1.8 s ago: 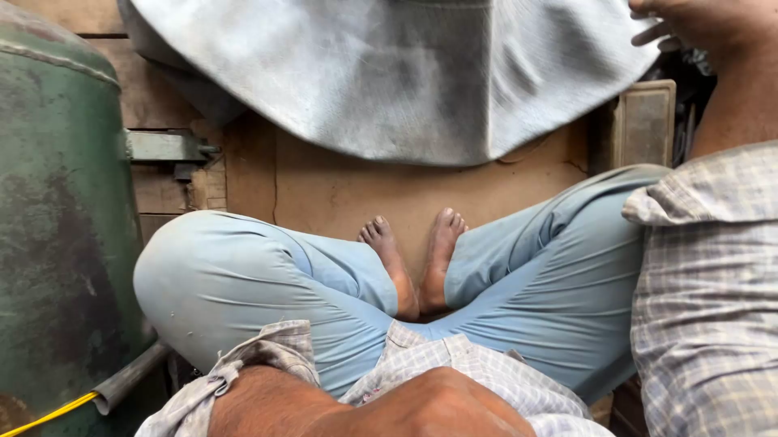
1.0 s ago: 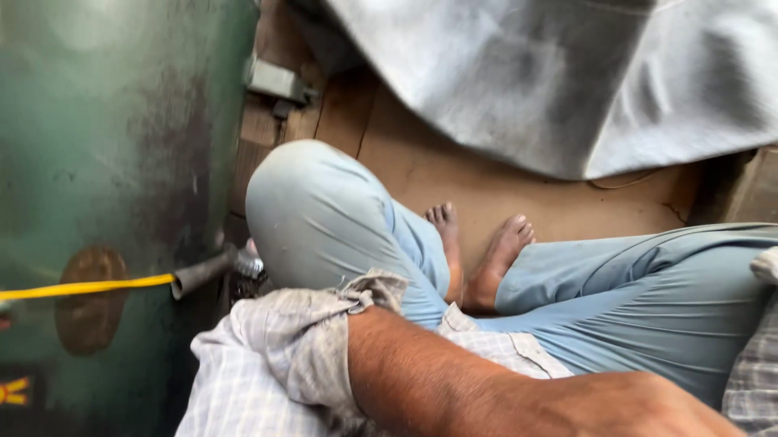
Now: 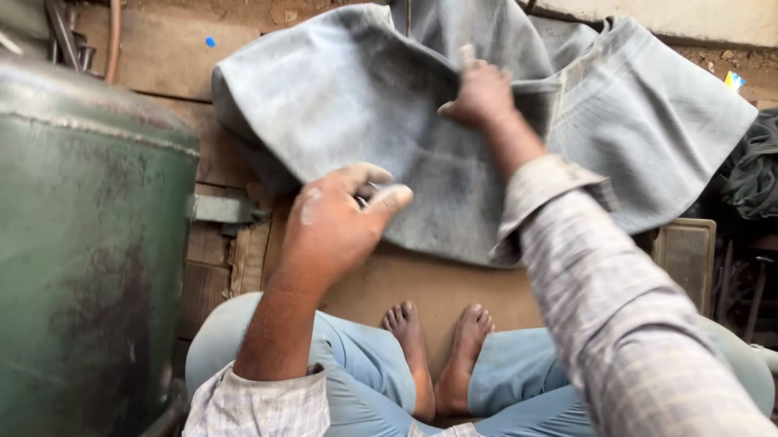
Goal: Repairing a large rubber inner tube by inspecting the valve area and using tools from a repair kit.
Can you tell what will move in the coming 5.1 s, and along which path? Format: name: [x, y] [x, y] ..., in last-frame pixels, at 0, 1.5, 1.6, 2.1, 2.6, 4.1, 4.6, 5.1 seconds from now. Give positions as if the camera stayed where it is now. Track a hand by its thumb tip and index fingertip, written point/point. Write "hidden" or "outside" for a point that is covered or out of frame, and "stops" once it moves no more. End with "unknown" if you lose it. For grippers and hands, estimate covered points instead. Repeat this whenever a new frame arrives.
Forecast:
large grey rubber inner tube with a metal valve stem: [486, 121] [500, 133] [499, 136] [500, 148] [467, 165] hidden [578, 98] [519, 90]
left hand: [406, 193]/[383, 179] [356, 191]/[348, 195] [363, 184]/[357, 186] [389, 137]/[382, 148] [373, 119]/[350, 112] unknown
right hand: [440, 113]/[467, 50] [429, 206]/[423, 168] [430, 207]/[425, 169] [439, 211]/[443, 172] [554, 253]/[554, 260] unknown

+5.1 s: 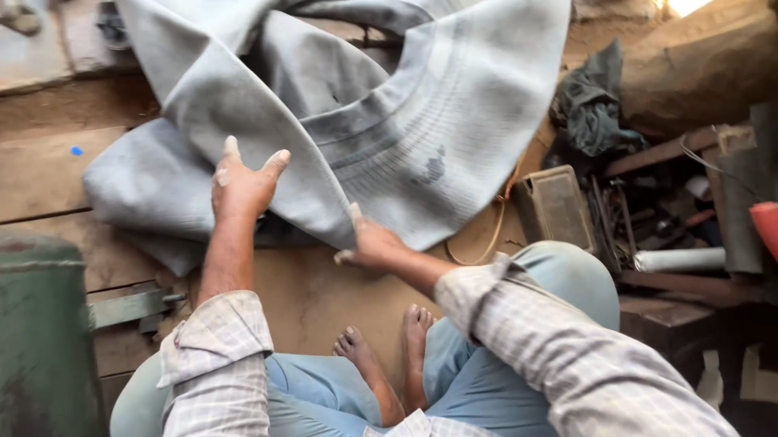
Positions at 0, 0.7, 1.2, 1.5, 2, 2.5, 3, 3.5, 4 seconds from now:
large grey rubber inner tube with a metal valve stem: [359, 127] [369, 161] [356, 152] [353, 152] [349, 152] [350, 152] [332, 139] [337, 88] [269, 84]
left hand: [288, 155]/[225, 139] [148, 201]/[132, 199] [147, 217]/[141, 219] [147, 201]/[147, 205] [149, 186]/[145, 193] [186, 185]/[167, 193] [285, 230]/[273, 255] [137, 173]/[156, 177] [22, 198]/[36, 199]
right hand: [341, 266]/[354, 207] [318, 287]/[280, 267] [318, 290]/[286, 272] [323, 287]/[292, 267] [328, 287]/[297, 264] [334, 286]/[335, 258] [446, 183]/[470, 173] [590, 99]/[592, 89] outside

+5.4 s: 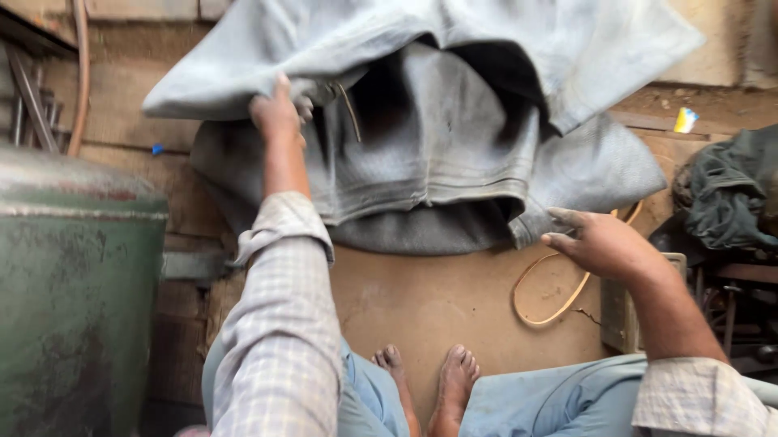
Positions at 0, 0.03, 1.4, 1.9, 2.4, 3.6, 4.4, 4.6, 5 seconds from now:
large grey rubber inner tube with a metal valve stem: [450, 36] [444, 30] [577, 158] [547, 150] [516, 185] [428, 183] [431, 192] [432, 189] [433, 183]
left hand: [283, 70]/[291, 90] [280, 54]/[286, 75] [332, 259]/[334, 248] [332, 249]/[336, 231] [560, 347]/[538, 326] [414, 257]/[384, 253] [409, 256]/[388, 265] [409, 253]/[388, 263] [405, 246]/[385, 257]
right hand: [546, 242]/[554, 213] [546, 242]/[554, 213] [490, 243]/[476, 265] [483, 261]/[497, 276] [489, 254]/[496, 264] [427, 304]/[435, 306] [413, 369]/[398, 326] [401, 370]/[383, 335] [386, 360]/[376, 333]

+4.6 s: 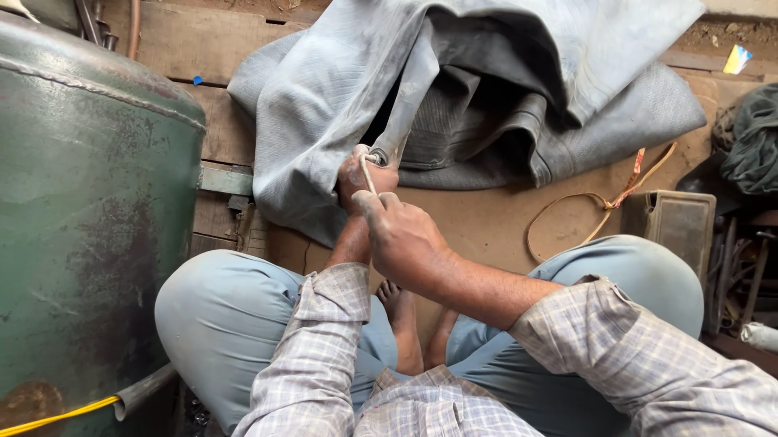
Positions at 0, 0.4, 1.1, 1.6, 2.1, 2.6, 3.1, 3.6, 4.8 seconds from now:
large grey rubber inner tube with a metal valve stem: [416, 75] [419, 74] [412, 72] [422, 76] [426, 75] [437, 72] [429, 76] [438, 80] [443, 87]
left hand: [400, 154]/[381, 162] [399, 153]/[381, 164] [399, 165]/[385, 156] [403, 158]/[391, 147] [427, 156]/[390, 153] [417, 142]/[382, 166] [402, 158]/[403, 162] [397, 165]/[400, 166] [403, 173]/[406, 171]
right hand: [380, 229]/[364, 191] [367, 219]/[359, 190] [358, 178]/[373, 149] [353, 187]/[370, 152] [426, 120]/[438, 141] [405, 136]/[419, 156] [419, 128]/[415, 139] [424, 130]/[423, 145] [426, 132]/[426, 147]

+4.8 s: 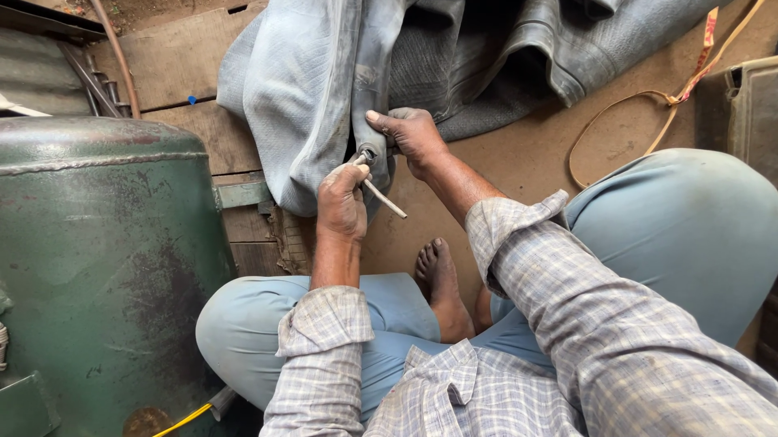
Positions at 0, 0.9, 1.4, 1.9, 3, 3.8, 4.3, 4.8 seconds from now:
large grey rubber inner tube with a metal valve stem: [367, 58] [375, 59] [369, 67] [370, 62] [383, 59] [383, 65] [383, 65] [377, 68]
left hand: [361, 169]/[364, 165] [348, 172]/[354, 167] [351, 161]/[354, 162] [377, 160]/[362, 172] [368, 159]/[373, 160] [371, 159]/[377, 161] [377, 160]/[381, 164] [381, 158]/[385, 167]
right hand: [369, 115]/[377, 130] [370, 116]/[375, 132] [362, 117]/[377, 134] [366, 125]/[375, 147] [378, 119]/[383, 137] [384, 118]/[389, 139] stops

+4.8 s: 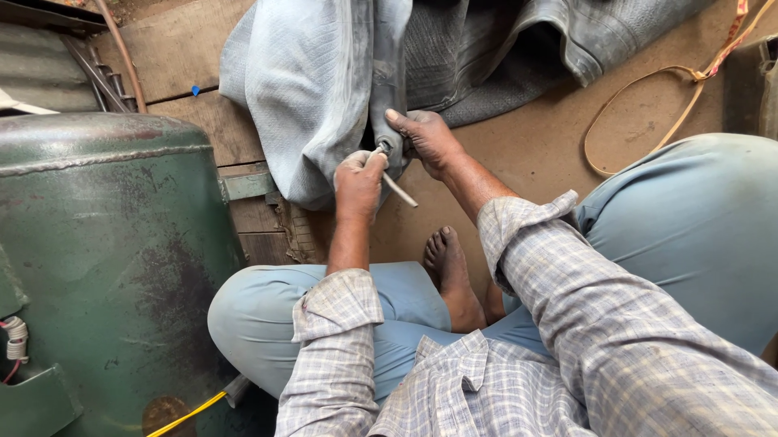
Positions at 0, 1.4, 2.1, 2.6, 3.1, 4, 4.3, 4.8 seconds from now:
large grey rubber inner tube with a metal valve stem: [377, 61] [363, 48] [363, 47] [364, 51] [351, 50] [366, 58] [355, 65] [344, 100]
left hand: [382, 157]/[387, 165] [396, 155]/[385, 166] [398, 154]/[387, 166] [424, 160]/[392, 169] [419, 154]/[359, 147] [389, 149]/[360, 141] [379, 149]/[355, 148] [367, 140]/[335, 148]
right hand: [389, 111]/[392, 132] [391, 104]/[387, 125] [390, 105]/[386, 125] [382, 114]/[390, 123] [380, 112]/[399, 130] [413, 165]/[423, 152] [446, 145]/[453, 126] [444, 127]/[450, 104]

